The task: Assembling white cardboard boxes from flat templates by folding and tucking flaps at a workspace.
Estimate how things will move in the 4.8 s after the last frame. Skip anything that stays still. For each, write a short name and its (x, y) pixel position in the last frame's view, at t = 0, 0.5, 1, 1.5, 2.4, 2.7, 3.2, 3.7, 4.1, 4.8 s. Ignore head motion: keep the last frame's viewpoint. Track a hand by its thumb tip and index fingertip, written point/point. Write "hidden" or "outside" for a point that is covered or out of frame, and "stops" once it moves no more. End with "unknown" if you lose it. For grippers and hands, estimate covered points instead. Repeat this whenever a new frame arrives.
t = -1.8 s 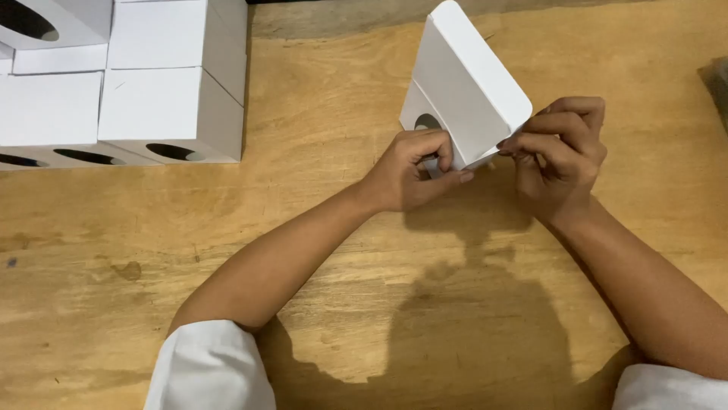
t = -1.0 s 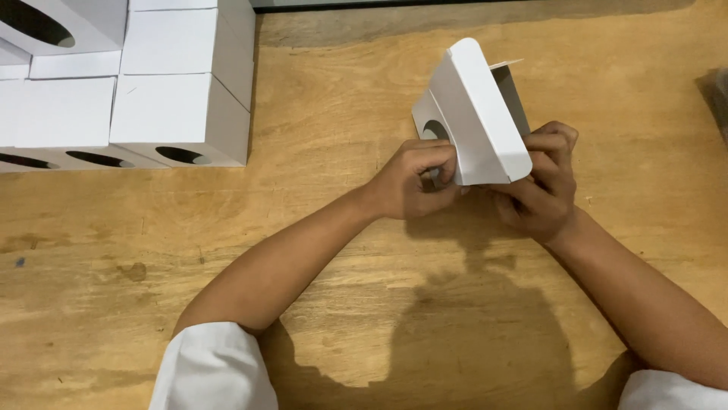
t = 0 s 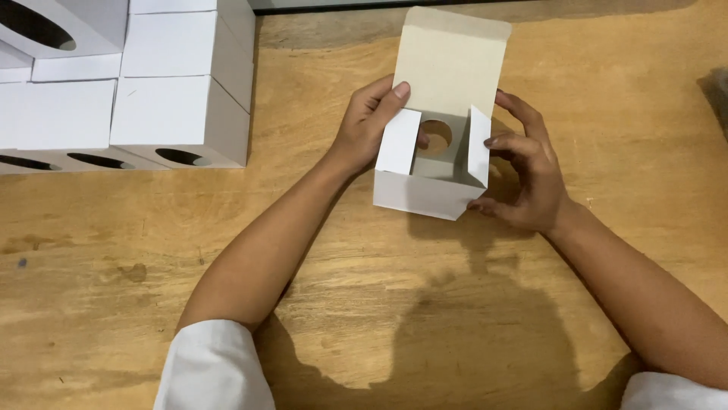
white cardboard box with oval window: (437, 148) (476, 109) (468, 115) (470, 112) (469, 115) (469, 113) (469, 115) (476, 129) (473, 131) (464, 147)
left hand: (407, 88)/(419, 103) (467, 170)/(451, 117) (470, 177)/(468, 156) (467, 169)/(463, 162) (465, 170)/(465, 168) (464, 171)/(464, 165) (460, 175)/(458, 147) (419, 112)/(423, 102) (431, 138)/(434, 72) (427, 202)/(440, 96)
right hand: (471, 204)/(490, 144) (464, 163)/(505, 119) (485, 162)/(501, 140) (493, 152)/(491, 152) (510, 139)/(509, 144) (508, 139)/(509, 138) (510, 137)/(511, 136) (528, 135)/(560, 112) (524, 142)/(572, 85) (539, 161)/(503, 143)

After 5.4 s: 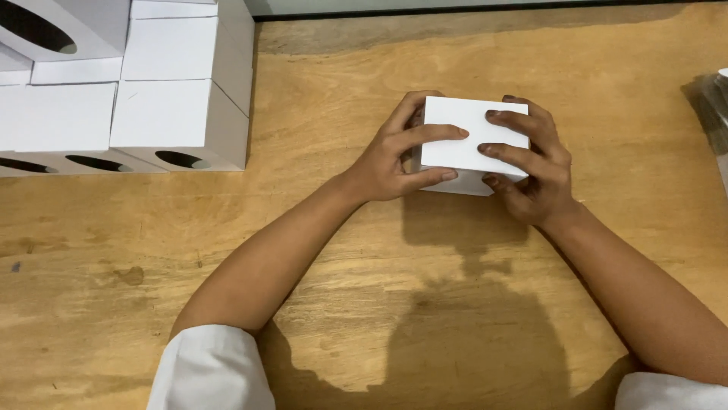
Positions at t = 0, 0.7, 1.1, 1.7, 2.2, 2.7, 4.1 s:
white cardboard box with oval window: (473, 143) (480, 149) (478, 149) (480, 147) (476, 153) (465, 138) (453, 94)
left hand: (455, 175)/(463, 134) (459, 189)/(460, 112) (458, 198)/(462, 118) (464, 187)/(486, 167) (452, 188)/(472, 146) (441, 178)/(461, 145) (417, 109)/(422, 68)
right hand: (483, 176)/(478, 149) (506, 174)/(504, 145) (501, 178)/(485, 158) (501, 183)/(488, 157) (503, 190)/(498, 161) (491, 162)/(474, 156) (479, 154)/(497, 111)

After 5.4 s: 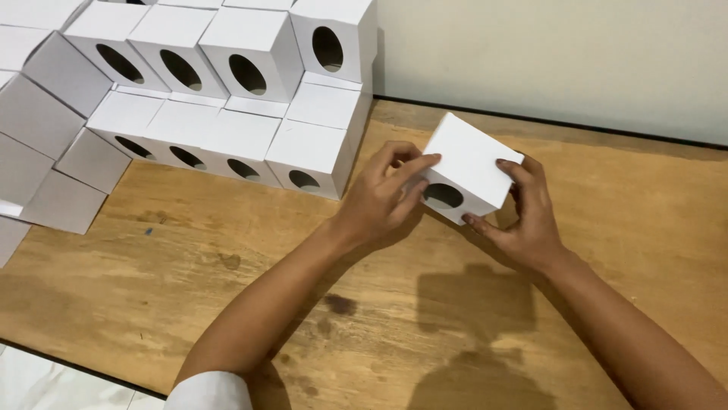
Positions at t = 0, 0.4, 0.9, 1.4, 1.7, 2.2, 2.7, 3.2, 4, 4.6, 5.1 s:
white cardboard box with oval window: (466, 171) (352, 91) (327, 70) (325, 59) (326, 59) (326, 58) (326, 61) stops
left hand: (426, 182)/(439, 158) (321, 121)/(307, 76) (324, 116)/(289, 59) (337, 126)/(314, 77) (335, 128)/(317, 85) (335, 129)/(319, 94) (332, 128)/(318, 99) (344, 128)/(337, 114) outside outside (646, 228)/(637, 210)
right hand: (468, 216)/(503, 161) (365, 130)/(384, 71) (337, 99)/(349, 45) (341, 83)/(353, 30) (339, 83)/(354, 31) (349, 84)/(355, 30) (343, 87)/(354, 30) (466, 177)/(468, 124) outside outside outside

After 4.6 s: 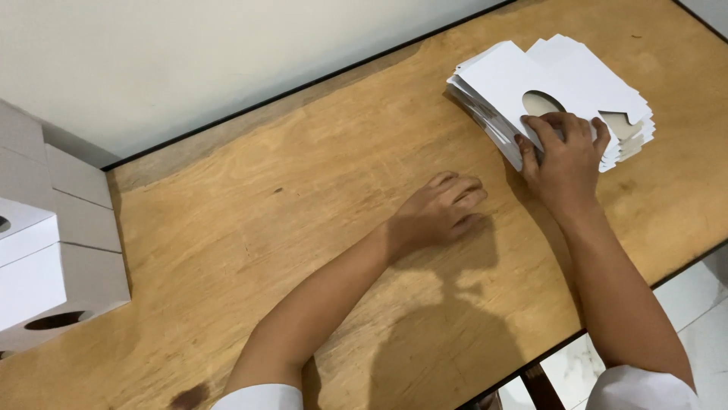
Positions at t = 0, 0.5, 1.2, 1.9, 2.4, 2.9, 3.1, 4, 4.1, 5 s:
white cardboard box template with oval window: (554, 97) (427, 128) (262, 189) (282, 209) (273, 174) (287, 177) (279, 180) (280, 183) (277, 183) (285, 165)
left hand: (481, 215)/(483, 197) (357, 164)/(362, 143) (159, 198)/(229, 148) (216, 172)/(252, 162) (223, 180)/(216, 160) (202, 179)/(202, 176) (309, 215)/(293, 187) (329, 230)/(325, 206) (322, 226)/(323, 204) (289, 204)/(292, 202)
right hand: (524, 133)/(527, 120) (461, 176)/(454, 152) (290, 190)/(274, 149) (307, 206)/(298, 175) (318, 187)/(306, 160) (318, 192)/(322, 181) (320, 200)/(320, 188) (329, 214)/(316, 196) (326, 213)/(311, 197) (315, 198)/(313, 197)

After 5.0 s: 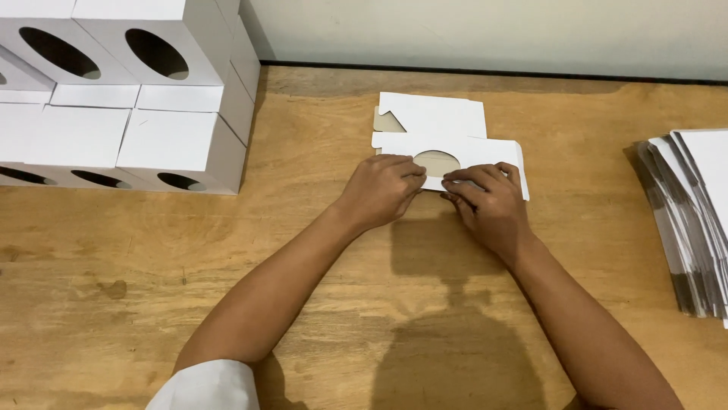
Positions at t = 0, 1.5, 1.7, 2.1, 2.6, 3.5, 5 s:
white cardboard box template with oval window: (441, 146) (444, 135) (448, 132) (453, 128) (456, 135) (459, 140) (455, 142)
left hand: (421, 185)/(423, 183) (418, 180)/(413, 173) (412, 166)/(403, 157) (411, 158)/(388, 144) (425, 201)/(430, 154) (428, 196)/(445, 173) (438, 201)/(434, 190)
right hand: (449, 192)/(447, 190) (461, 178)/(458, 174) (466, 174)/(464, 172) (470, 170)/(469, 170) (470, 173)/(469, 173) (458, 182)/(459, 185) (453, 178)/(459, 185)

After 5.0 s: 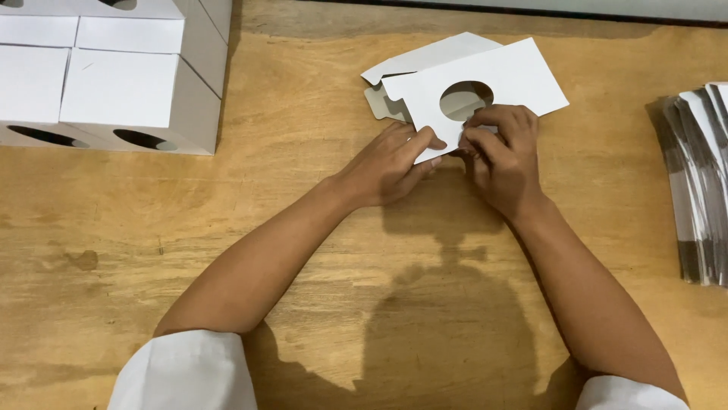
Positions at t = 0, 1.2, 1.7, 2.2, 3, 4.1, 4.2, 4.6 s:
white cardboard box template with oval window: (464, 93) (463, 91) (462, 91) (461, 85) (461, 82) (453, 84) (453, 84) (458, 72)
left hand: (442, 163)/(437, 150) (438, 158)/(440, 146) (437, 158)/(439, 146) (434, 155)/(434, 143) (435, 150)/(435, 140) (419, 112)/(417, 96) (413, 114)/(413, 88) (419, 144)/(445, 140)
right hand: (458, 136)/(465, 144) (486, 123)/(488, 136) (486, 120)/(491, 134) (509, 117)/(499, 119) (523, 112)/(509, 112) (522, 109)/(511, 106) (511, 109)/(507, 105) (531, 109)/(531, 105)

